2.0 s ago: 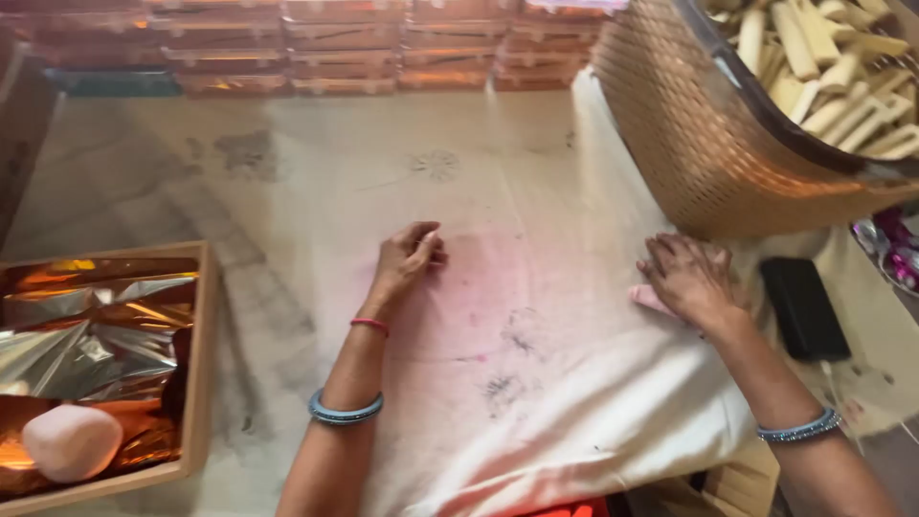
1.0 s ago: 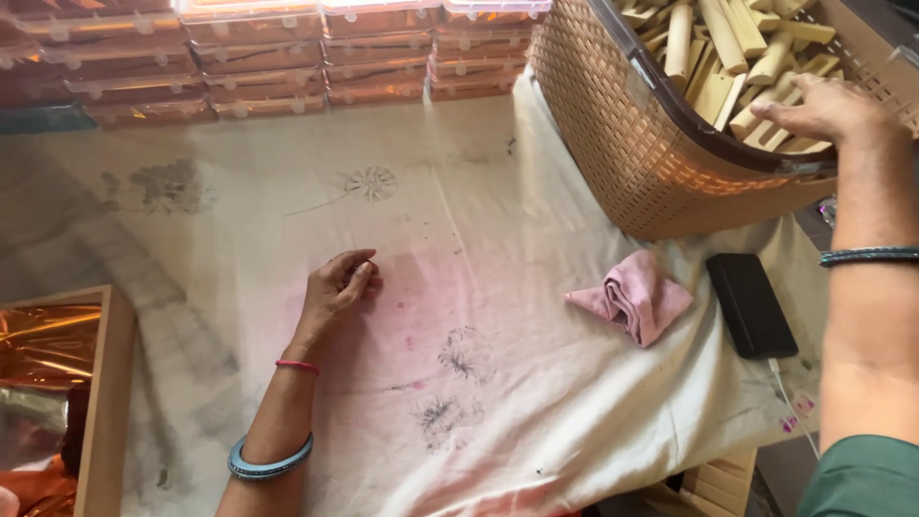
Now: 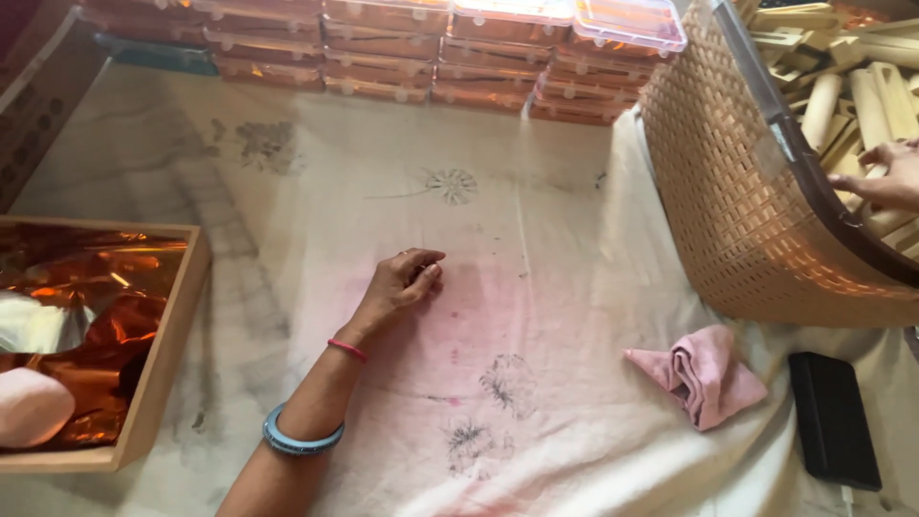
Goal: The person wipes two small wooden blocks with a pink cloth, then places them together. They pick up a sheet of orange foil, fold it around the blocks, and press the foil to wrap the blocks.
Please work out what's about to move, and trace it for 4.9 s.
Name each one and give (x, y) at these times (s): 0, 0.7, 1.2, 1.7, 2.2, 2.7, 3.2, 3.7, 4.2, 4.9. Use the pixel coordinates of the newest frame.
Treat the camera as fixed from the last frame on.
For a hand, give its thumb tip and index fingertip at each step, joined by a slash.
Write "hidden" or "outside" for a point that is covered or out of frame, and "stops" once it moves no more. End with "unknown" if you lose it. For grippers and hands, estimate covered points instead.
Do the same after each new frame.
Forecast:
pink cloth: (701, 375) (701, 375) (701, 375) (701, 375) (674, 375) (676, 373) (495, 270) (461, 295) (436, 310) (450, 305)
slotted wooden block: hidden hidden hidden (494, 260) (490, 285) (449, 249) (469, 285) (454, 289) (472, 280) (452, 289)
slotted wooden block: hidden hidden hidden (462, 330) (455, 387) stops
left hand: (436, 268)/(441, 258) (430, 266)/(436, 257) (425, 258)/(431, 250) (431, 259)/(436, 251) (481, 291)/(457, 251) (454, 307)/(455, 273) (437, 308)/(435, 284) (439, 308)/(431, 241) (437, 298)/(424, 236) (438, 301)/(438, 264)
right hand: (825, 181)/(862, 158) (859, 158)/(875, 153) (856, 178)/(897, 151) (496, 348)/(504, 307) (655, 353)/(689, 322) (670, 376)/(680, 340) (514, 261)/(504, 245) (469, 284)/(479, 275) (450, 296)/(445, 291) (464, 290)/(462, 285)

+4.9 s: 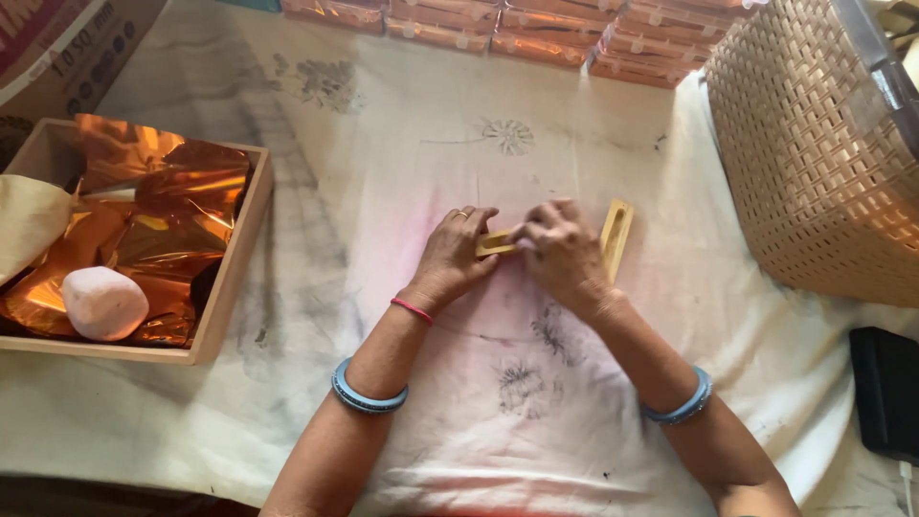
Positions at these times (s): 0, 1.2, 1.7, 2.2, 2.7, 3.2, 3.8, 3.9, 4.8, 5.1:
pink cloth: (523, 241) (504, 247) (558, 203) (514, 201) (515, 211) (567, 191) (518, 200) (493, 218) (567, 198) (539, 199)
slotted wooden block: (507, 241) (559, 229) (521, 218) (539, 207) (522, 206) (514, 208) (515, 207) (523, 198) (516, 208) (508, 207)
left hand: (492, 252)/(495, 214) (490, 249)/(500, 203) (499, 223)/(489, 205) (492, 229)/(488, 197) (490, 236)/(488, 206) (506, 230)/(487, 198) (497, 231)/(502, 219) (494, 232)/(499, 222) (502, 228)/(494, 232) (498, 234)/(489, 203)
right hand: (522, 241)/(520, 235) (509, 249)/(502, 243) (561, 214)/(552, 195) (496, 246)/(476, 223) (514, 236)/(496, 217) (557, 224)/(540, 188) (529, 226)/(519, 203) (515, 239)/(483, 220) (581, 207)/(575, 185) (568, 216)/(544, 189)

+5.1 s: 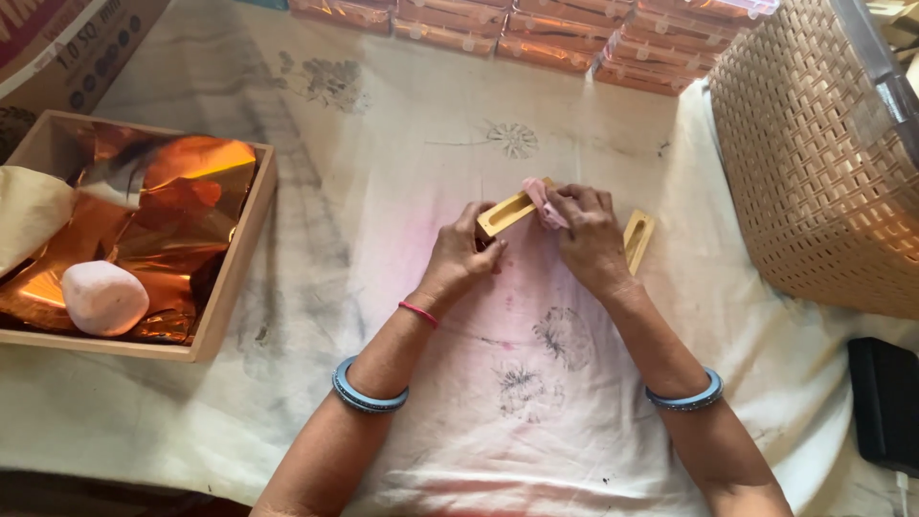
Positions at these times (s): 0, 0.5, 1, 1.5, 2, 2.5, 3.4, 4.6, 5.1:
pink cloth: (544, 203) (501, 241) (544, 220) (561, 190) (498, 217) (539, 212) (579, 204) (535, 200) (495, 218)
slotted wooden block: (513, 210) (523, 204) (526, 217) (517, 229) (495, 238) (512, 230) (525, 221) (511, 219) (540, 202)
left hand: (502, 236)/(494, 206) (498, 246)/(501, 203) (498, 248)/(511, 206) (511, 251)/(504, 220) (504, 249)/(504, 225) (506, 256)/(506, 220) (505, 216)/(498, 205) (486, 206)/(492, 206) (504, 225)/(498, 233)
right hand: (572, 221)/(549, 193) (514, 255)/(497, 233) (555, 226)/(546, 209) (578, 201)/(580, 175) (530, 249)/(504, 233) (549, 230)/(545, 221) (608, 211)/(593, 198) (543, 226)/(551, 190) (508, 248)/(506, 208)

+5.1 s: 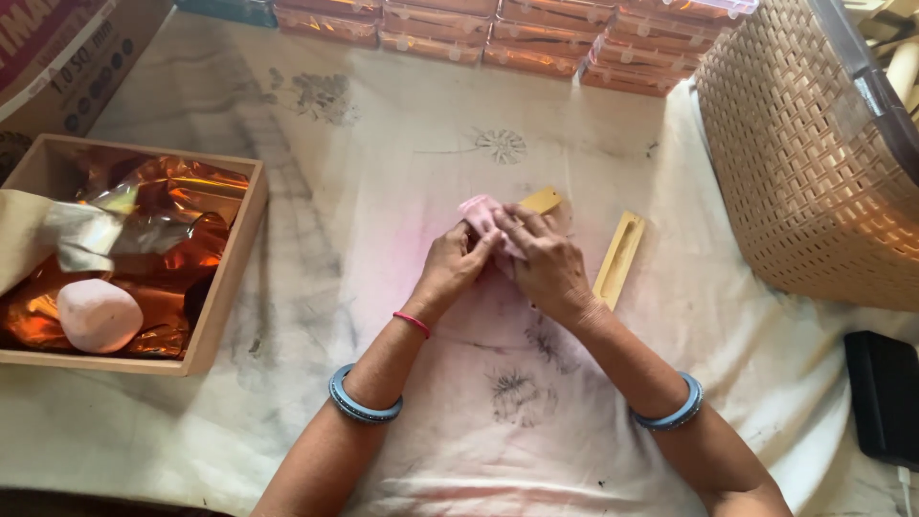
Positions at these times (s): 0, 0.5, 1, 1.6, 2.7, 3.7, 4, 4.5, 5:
pink cloth: (487, 223) (552, 200) (496, 227) (547, 199) (492, 243) (476, 231) (547, 201) (551, 218) (505, 249)
slotted wooden block: (531, 205) (511, 216) (535, 203) (515, 225) (526, 222) (525, 211) (512, 223) (507, 217) (521, 218)
left hand: (496, 229)/(491, 237) (501, 229)/(491, 251) (504, 234)/(491, 252) (505, 249)/(491, 231) (487, 253)/(489, 226) (487, 248)/(489, 247) (493, 242)/(488, 247) (488, 238)/(483, 216) (487, 250)/(494, 214)
right hand: (500, 252)/(498, 212) (543, 219)/(563, 189) (515, 241)/(503, 204) (546, 232)/(564, 185) (499, 276)/(480, 248) (498, 271)/(468, 221) (548, 218)/(548, 191) (569, 229)/(554, 202) (505, 255)/(492, 226)

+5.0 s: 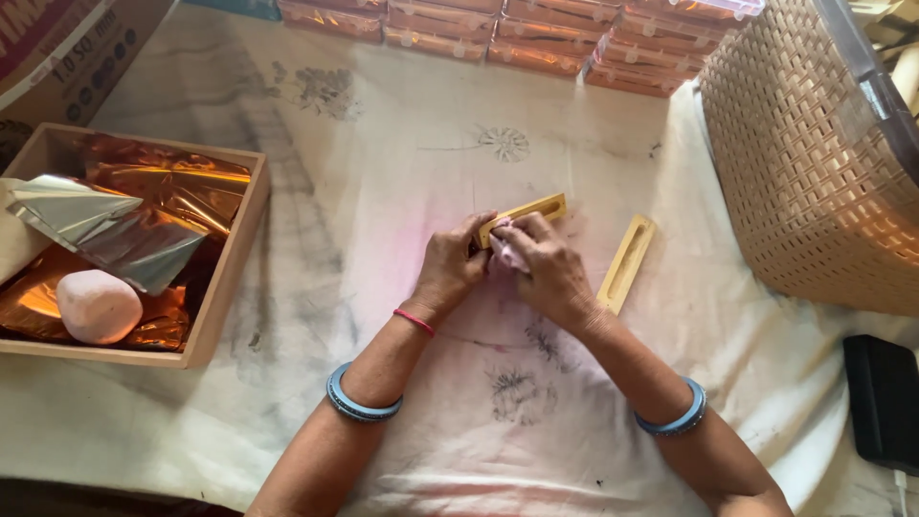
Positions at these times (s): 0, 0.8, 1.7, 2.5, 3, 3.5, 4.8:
pink cloth: (507, 247) (502, 262) (507, 265) (567, 219) (561, 225) (507, 272) (565, 247)
slotted wooden block: (523, 217) (524, 217) (527, 220) (519, 232) (519, 234) (528, 222) (519, 236)
left hand: (489, 248)/(496, 212) (486, 248)/(494, 213) (491, 252)/(496, 217) (501, 261)/(498, 226) (504, 263)/(501, 225) (486, 256)/(494, 225) (505, 254)/(511, 231)
right hand: (506, 254)/(495, 224) (512, 265)/(497, 227) (509, 261)/(496, 235) (572, 216)/(575, 195) (555, 215)/(575, 207) (506, 277)/(507, 259) (569, 222)/(576, 206)

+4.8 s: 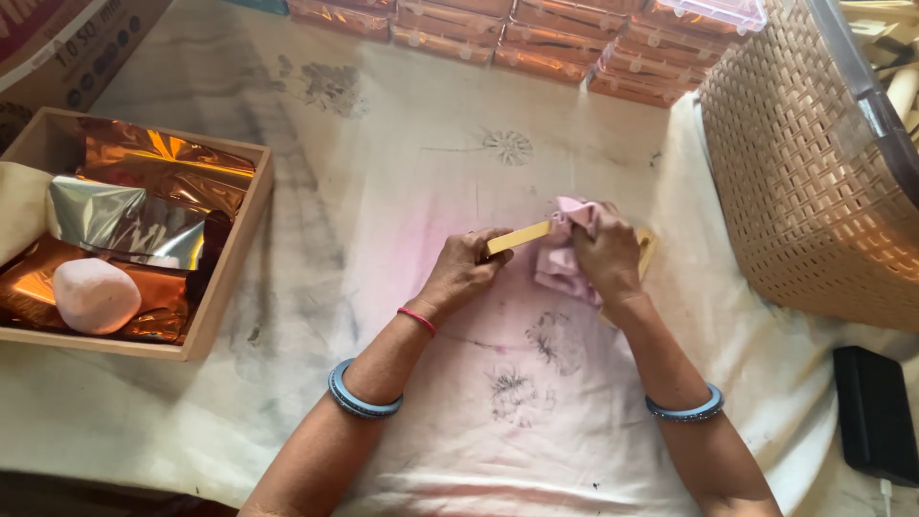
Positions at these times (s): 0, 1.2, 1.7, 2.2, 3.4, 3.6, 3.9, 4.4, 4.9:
pink cloth: (566, 250) (517, 223) (510, 291) (491, 256) (522, 253) (499, 274) (489, 296) (616, 229) (629, 264)
slotted wooden block: (521, 237) (488, 223) (470, 218) (492, 248) (501, 243) (493, 232) (491, 218) (455, 217) (417, 230)
slotted wooden block: (642, 257) (642, 257) (642, 257) (642, 257) (642, 257) (642, 257) (642, 257) (642, 257) (601, 284)
left hand: (508, 255)/(514, 233) (461, 203)/(494, 222) (454, 195)/(464, 199) (470, 206)/(508, 223) (490, 222)/(509, 251) (486, 219)/(509, 224) (479, 215)/(498, 216) (462, 211)/(448, 219) (528, 256)/(522, 230)
right hand: (571, 225)/(578, 209) (518, 262)/(522, 202) (502, 262)/(498, 271) (488, 287)/(484, 236) (526, 259)/(523, 216) (493, 294)/(491, 251) (506, 301)/(483, 286) (608, 222)/(616, 221) (598, 238)/(611, 223)

